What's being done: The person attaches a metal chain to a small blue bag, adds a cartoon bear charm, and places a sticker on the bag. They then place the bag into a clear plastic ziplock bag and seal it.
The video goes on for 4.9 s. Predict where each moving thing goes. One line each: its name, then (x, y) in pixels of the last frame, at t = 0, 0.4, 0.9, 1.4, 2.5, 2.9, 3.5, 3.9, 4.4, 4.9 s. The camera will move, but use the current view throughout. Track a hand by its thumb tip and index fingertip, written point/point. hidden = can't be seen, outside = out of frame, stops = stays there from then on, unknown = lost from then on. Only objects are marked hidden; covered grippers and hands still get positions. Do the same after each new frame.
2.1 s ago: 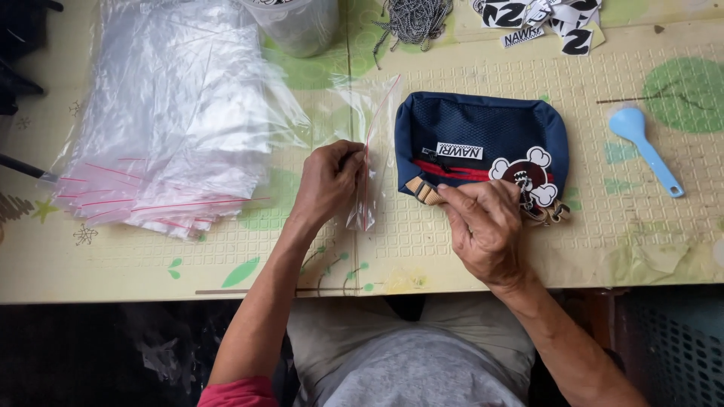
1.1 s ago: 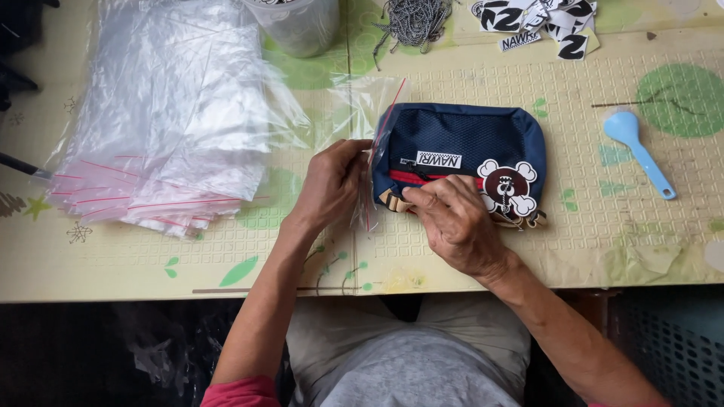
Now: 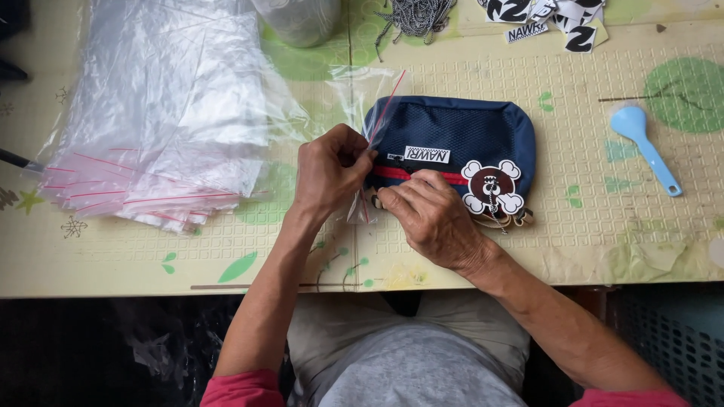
navy blue pouch with cartoon charm: (449, 154) (448, 153) (440, 153) (380, 147) (309, 132) (320, 133) (451, 138) (456, 136) (423, 130) (401, 134)
clear ziplock bag with red seal: (311, 140) (312, 138) (311, 135) (304, 132) (286, 127) (297, 130) (432, 129) (435, 133) (430, 131) (436, 134)
left hand: (371, 155)/(364, 150) (371, 157)/(371, 150) (384, 156)/(382, 151) (382, 158)/(380, 149) (390, 158)/(384, 152) (403, 166)/(397, 155) (564, 174)/(555, 158) (359, 134)/(337, 122) (307, 154)/(296, 145) (328, 199)/(318, 179)
right hand: (395, 197)/(378, 196) (385, 204)/(391, 188) (506, 159)/(518, 139) (456, 148)/(468, 124) (394, 121)/(403, 103) (410, 110)/(405, 105) (554, 96)/(544, 95) (565, 131)/(553, 147) (510, 159)/(508, 143) (516, 152)/(516, 144)

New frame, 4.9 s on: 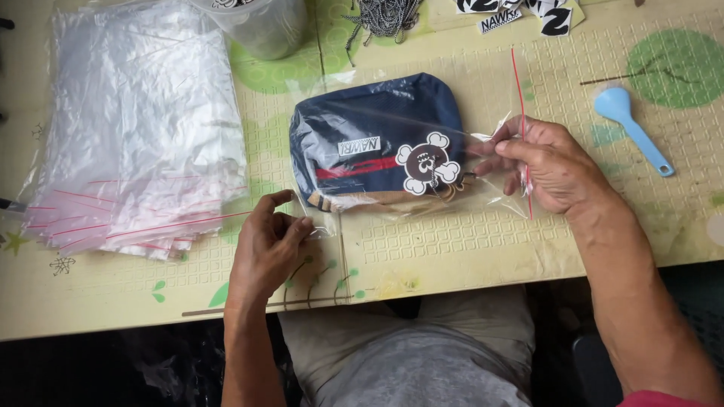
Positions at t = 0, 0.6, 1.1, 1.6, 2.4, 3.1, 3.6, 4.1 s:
left hand: (307, 217)/(297, 196) (320, 199)/(282, 163) (471, 147)/(463, 90) (451, 139)/(436, 93) (469, 82)/(455, 54) (486, 59)/(475, 64) (495, 51)/(495, 54) (492, 54)/(492, 41)
right hand: (496, 150)/(495, 142) (524, 155)/(560, 114) (424, 171)/(440, 108) (425, 171)/(439, 118) (526, 50)/(525, 50) (515, 48)/(512, 61) (513, 48)/(524, 39) (514, 46)/(523, 37)

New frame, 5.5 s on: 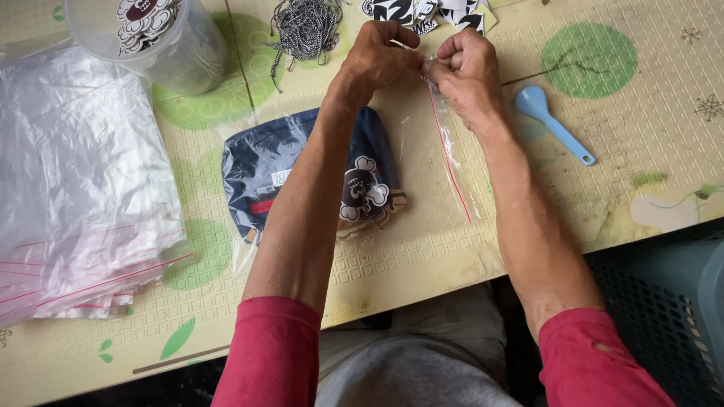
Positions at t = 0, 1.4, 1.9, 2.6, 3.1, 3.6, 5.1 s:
left hand: (421, 64)/(417, 48) (426, 61)/(419, 55) (427, 64)/(419, 56) (428, 62)/(420, 58) stops
right hand: (423, 64)/(439, 57) (425, 87)/(445, 77) (427, 98)/(449, 82) (431, 96)/(438, 88) (439, 100)/(441, 84) (433, 103)/(450, 93) (445, 116)/(457, 106)

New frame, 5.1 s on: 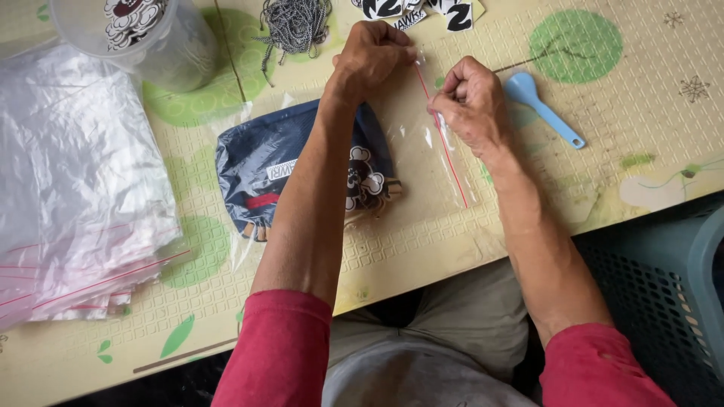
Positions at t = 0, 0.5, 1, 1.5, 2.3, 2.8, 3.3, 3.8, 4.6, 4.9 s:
right hand: (435, 103)/(447, 93) (433, 109)/(443, 98) (430, 108)/(445, 103) (431, 112)/(446, 106) (441, 122)/(454, 114) (443, 130)/(457, 124) (444, 137)/(463, 130) (450, 140)/(465, 134) (449, 150)/(472, 144) (452, 154)/(470, 149)

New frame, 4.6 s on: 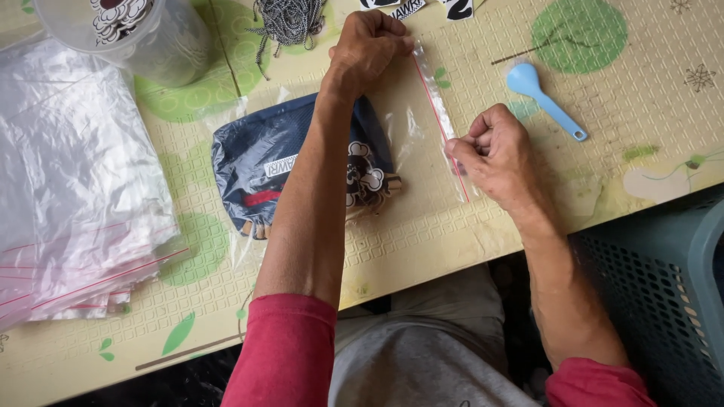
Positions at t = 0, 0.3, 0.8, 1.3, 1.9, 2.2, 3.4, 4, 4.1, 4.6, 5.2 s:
right hand: (449, 144)/(472, 138) (452, 148)/(470, 144) (455, 151)/(473, 149) (455, 158)/(477, 153) (457, 168)/(483, 166) (460, 173)/(479, 172) (468, 191)/(493, 187) (478, 176)/(497, 168) (478, 124)/(488, 124) (412, 51)/(429, 44) (436, 86)/(437, 75)

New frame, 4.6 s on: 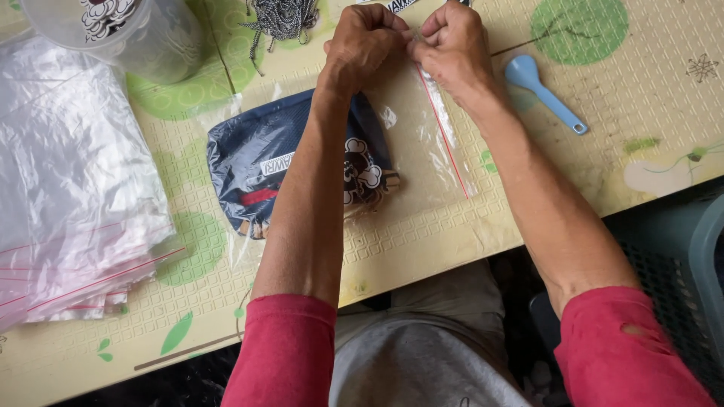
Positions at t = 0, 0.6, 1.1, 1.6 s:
right hand: (407, 44)/(425, 37) (432, 79)/(433, 69) (449, 140)/(459, 132) (472, 199)/(482, 190)

